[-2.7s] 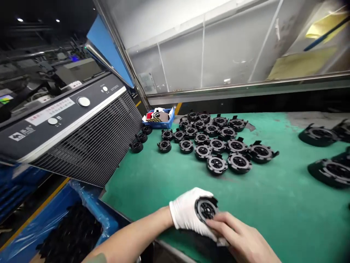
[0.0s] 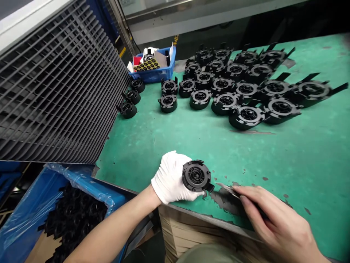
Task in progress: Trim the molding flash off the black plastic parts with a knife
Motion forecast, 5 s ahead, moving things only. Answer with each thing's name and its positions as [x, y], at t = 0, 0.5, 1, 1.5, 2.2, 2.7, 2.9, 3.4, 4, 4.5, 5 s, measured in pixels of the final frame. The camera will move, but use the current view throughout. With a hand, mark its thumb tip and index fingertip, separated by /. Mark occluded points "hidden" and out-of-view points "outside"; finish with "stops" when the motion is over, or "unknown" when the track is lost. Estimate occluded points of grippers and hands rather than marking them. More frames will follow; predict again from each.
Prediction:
round black plastic part: [196, 176] [223, 183] [225, 183] stops
metal trimming knife: [241, 197] [295, 201] [256, 192] [247, 193] [249, 189] [260, 181] [258, 182] [245, 188] [258, 176] [255, 188] [246, 183]
left hand: [205, 193]/[194, 164] [231, 212]/[218, 156] [242, 211]/[223, 178] [246, 211]/[224, 177] [246, 211]/[224, 175] [243, 212]/[225, 172] [248, 214]/[223, 176] [246, 210]/[226, 175] [245, 211]/[222, 168] stops
right hand: [244, 201]/[236, 192] [287, 204]/[274, 191] [259, 200]/[250, 192] [266, 208]/[242, 192] [272, 198]/[243, 191] [269, 191]/[244, 181] [273, 194]/[253, 182] [252, 190]/[238, 181] [256, 180]/[251, 172] [262, 196]/[252, 185] [263, 190]/[244, 182]

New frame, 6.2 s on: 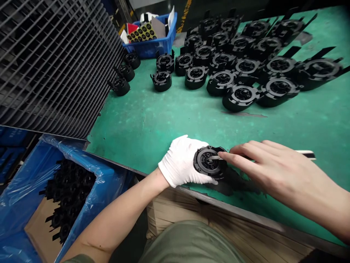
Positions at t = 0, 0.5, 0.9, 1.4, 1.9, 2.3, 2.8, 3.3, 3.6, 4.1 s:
round black plastic part: [210, 162] [210, 162] [209, 162] [209, 161] [209, 161] [217, 163] [219, 166] stops
metal trimming knife: [232, 157] [232, 156] [233, 156] [234, 158] [235, 167] [259, 173] [247, 171] [243, 167] [243, 169] [242, 172]
left hand: [222, 185]/[209, 152] [223, 185]/[208, 154] [222, 185]/[209, 152] [221, 185]/[209, 150] [221, 187]/[207, 149] [230, 186]/[208, 141] [234, 198]/[216, 150] stops
right hand: [244, 161]/[222, 157] [243, 160]/[221, 156] [242, 159]/[220, 155] [251, 159]/[223, 157] [237, 170]/[229, 160] [255, 179]/[249, 166] [251, 181]/[245, 169] [263, 177]/[245, 166] [270, 181]/[245, 166] [276, 188]/[243, 170]

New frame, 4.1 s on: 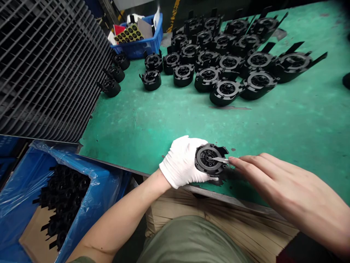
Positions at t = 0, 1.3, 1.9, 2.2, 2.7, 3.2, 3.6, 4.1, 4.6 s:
metal trimming knife: [230, 161] [227, 175] [227, 170] [225, 171] [226, 169] [255, 160] [237, 161] [234, 158] [232, 160]
left hand: [225, 186]/[208, 146] [223, 182]/[203, 140] [226, 180]/[206, 146] [227, 181]/[206, 145] [225, 181]/[205, 143] [213, 181]/[219, 141] [218, 188]/[219, 138] [217, 188]/[219, 140] [220, 189]/[220, 141]
right hand: [259, 174]/[230, 159] [242, 193]/[226, 174] [263, 193]/[228, 169] [259, 193]/[227, 170] [260, 189]/[229, 169] [267, 174]/[249, 156] [250, 167]/[238, 161] [261, 164]/[237, 159] [258, 167]/[235, 161]

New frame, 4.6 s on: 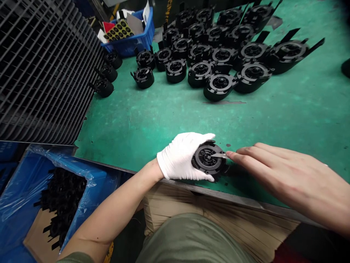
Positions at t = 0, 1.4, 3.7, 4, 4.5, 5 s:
round black plastic part: [208, 159] [208, 158] [210, 166] [211, 166] [211, 166] [209, 163]
metal trimming knife: [227, 156] [224, 158] [231, 171] [233, 169] [231, 174] [237, 167]
left hand: [216, 185]/[215, 137] [213, 186]/[215, 137] [227, 192]/[196, 162] [225, 193]/[196, 161] [221, 187]/[198, 153] [217, 195]/[195, 162]
right hand: [253, 162]/[231, 157] [260, 163]/[227, 161] [270, 188]/[235, 170] [271, 188]/[240, 168] [277, 198]/[236, 172] [260, 183]/[242, 168]

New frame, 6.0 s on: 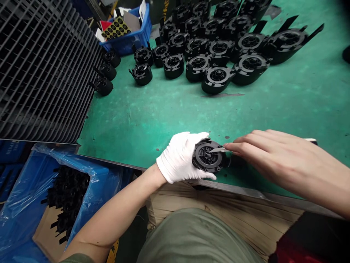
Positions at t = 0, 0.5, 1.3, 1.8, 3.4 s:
round black plastic part: [209, 156] [209, 156] [209, 156] [213, 156] [217, 158]
left hand: [217, 183]/[206, 135] [218, 183]/[207, 135] [219, 183]/[208, 134] [230, 188]/[199, 143] [224, 176]/[220, 139]
right hand: [247, 151]/[229, 149] [253, 151]/[228, 152] [256, 153]/[230, 155] unknown

